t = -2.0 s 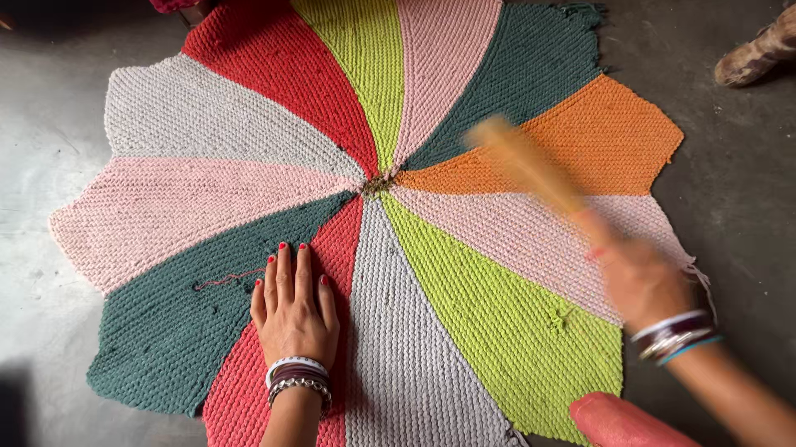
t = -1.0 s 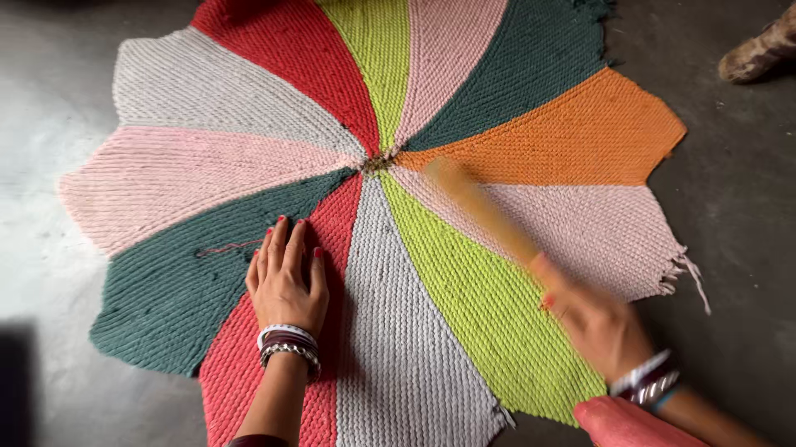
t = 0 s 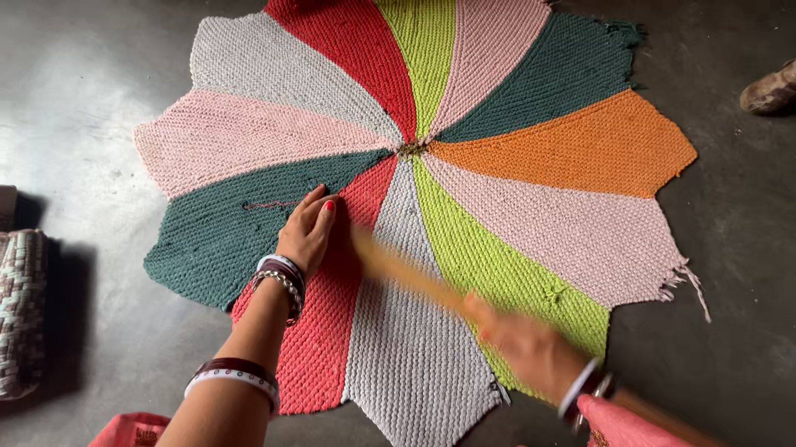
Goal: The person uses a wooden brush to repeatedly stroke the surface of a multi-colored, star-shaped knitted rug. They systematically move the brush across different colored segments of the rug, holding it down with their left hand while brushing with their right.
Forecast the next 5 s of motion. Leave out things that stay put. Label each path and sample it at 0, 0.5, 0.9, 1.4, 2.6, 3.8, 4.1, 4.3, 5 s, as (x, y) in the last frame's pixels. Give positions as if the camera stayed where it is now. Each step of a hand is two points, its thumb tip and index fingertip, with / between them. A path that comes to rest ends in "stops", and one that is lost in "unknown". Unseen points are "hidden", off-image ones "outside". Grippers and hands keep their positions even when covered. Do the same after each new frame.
wooden brush: (448, 298) (453, 311) (493, 191) (295, 283) (360, 242) (391, 232) (267, 311) (362, 235) (258, 311)
left hand: (329, 203)/(335, 195) (321, 212)/(329, 202) (232, 167)/(235, 162) (230, 176)/(230, 166) (208, 206)/(223, 203) (218, 201)/(228, 197) (212, 203)/(219, 198) (210, 207)/(227, 201) (215, 197)/(222, 195)
right hand: (493, 336)/(475, 301) (498, 354)/(480, 317) (547, 231)/(534, 192) (352, 289)/(352, 244) (375, 300)/(389, 269) (383, 282)/(403, 254) (308, 349)/(307, 307) (363, 285)/(378, 252) (300, 344)/(296, 301)

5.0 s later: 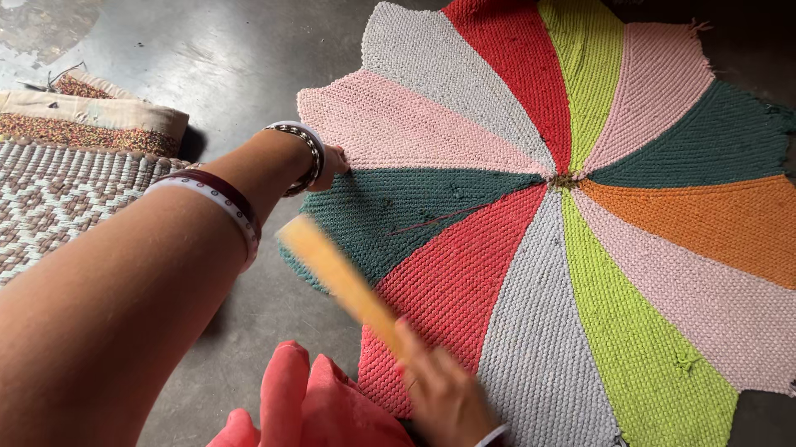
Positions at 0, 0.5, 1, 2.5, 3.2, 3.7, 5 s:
wooden brush: (378, 318) (440, 273) (424, 269) (575, 241) (509, 349) (501, 301) (506, 289)
left hand: (313, 180)/(317, 179) (312, 180)/(321, 183) (303, 172)/(319, 165) (396, 236)/(361, 201) (381, 220)/(351, 191) (379, 216)/(358, 192) (378, 218)/(359, 195)
right hand: (417, 362)/(415, 316) (457, 325)/(465, 280) (445, 321)/(443, 289) (593, 273)/(580, 233) (546, 361)/(522, 337) (526, 322)/(516, 297) (524, 318)/(519, 308)

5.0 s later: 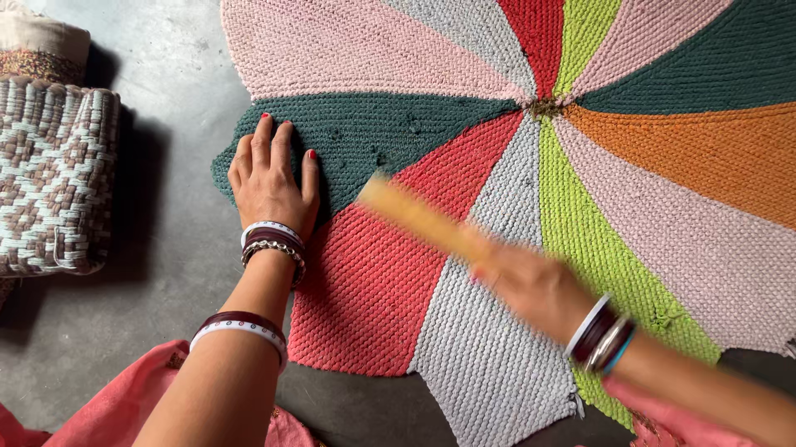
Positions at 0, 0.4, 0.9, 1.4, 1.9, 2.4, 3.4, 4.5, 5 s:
wooden brush: (463, 242) (453, 229) (421, 281) (485, 239) (517, 238) (548, 216) (650, 164) (639, 91) (620, 86)
left hand: (311, 156)/(286, 125) (311, 158)/(287, 127) (309, 156)/(284, 124) (313, 161)/(290, 132) (314, 160)/(289, 128) (342, 166)/(330, 127) (356, 167)/(338, 121) (536, 85)/(533, 37) (542, 61)/(537, 20)
right hand: (478, 278)/(476, 264) (465, 279)/(457, 240) (447, 321)/(423, 276) (509, 277)/(491, 242) (532, 286)/(523, 260) (564, 272)/(556, 234) (655, 204)/(677, 154) (681, 123)/(674, 80) (640, 121)/(654, 68)

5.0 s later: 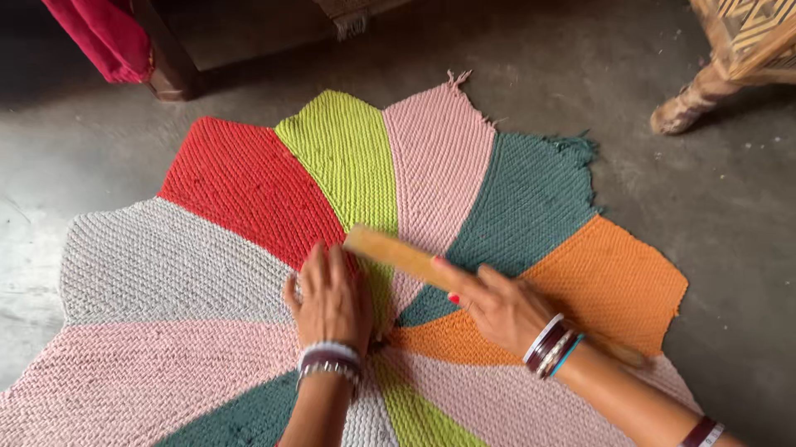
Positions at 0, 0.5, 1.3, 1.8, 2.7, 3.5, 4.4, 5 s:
wooden brush: (435, 272) (440, 247) (528, 152) (480, 160) (412, 224) (539, 184) (485, 293) (527, 284)
right hand: (467, 290)/(451, 252) (473, 255)/(461, 213) (528, 176)/(529, 150) (492, 183)/(490, 160) (447, 232)/(437, 213) (543, 218)/(544, 185) (523, 312)/(512, 280) (557, 318)/(546, 288)

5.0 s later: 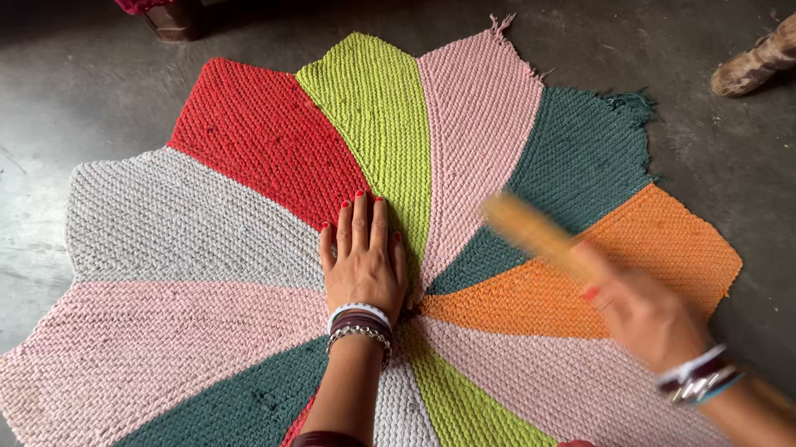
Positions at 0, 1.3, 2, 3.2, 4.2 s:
wooden brush: (567, 255) (620, 218) (542, 292) (522, 257) (565, 202)
right hand: (598, 291)/(589, 259) (625, 260)/(627, 212) (573, 325)/(568, 281) (553, 285)/(542, 252) (588, 242)/(587, 200)

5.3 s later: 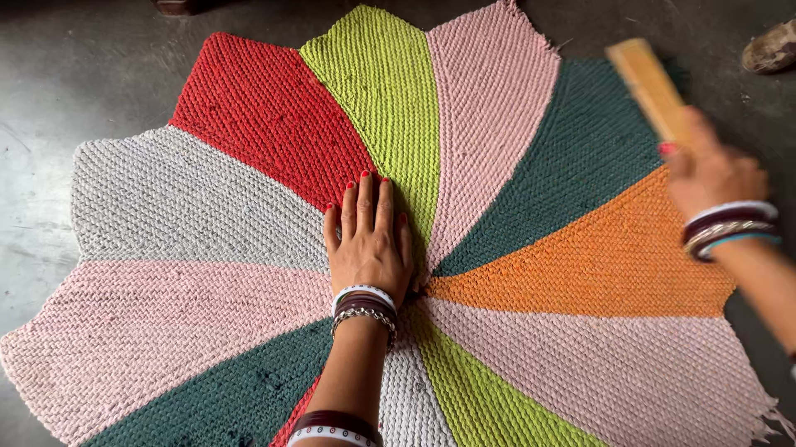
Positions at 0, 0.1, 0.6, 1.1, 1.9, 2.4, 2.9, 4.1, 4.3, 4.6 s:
wooden brush: (673, 122) (600, 137) (683, 117) (696, 156) (640, 277) (652, 177) (636, 237) (759, 193) (679, 199) (640, 206)
multi-colored star-shaped knitted rug: (415, 292) (415, 292) (415, 292) (415, 292) (414, 294) (432, 255) (417, 255) stops
left hand: (404, 223)/(382, 178) (403, 223)/(381, 178) (404, 223)/(382, 179) (405, 221)/(384, 177) (398, 224)/(376, 178) (402, 246)/(393, 202) (398, 292)/(389, 238) stops
right hand: (663, 151)/(674, 113) (612, 182)/(610, 142) (670, 143)/(690, 105) (697, 192)/(712, 151) (652, 319)/(667, 271) (666, 216)/(674, 165) (654, 289)/(655, 261) (743, 239)/(754, 208) (686, 259)/(688, 213) (658, 264)/(651, 236)

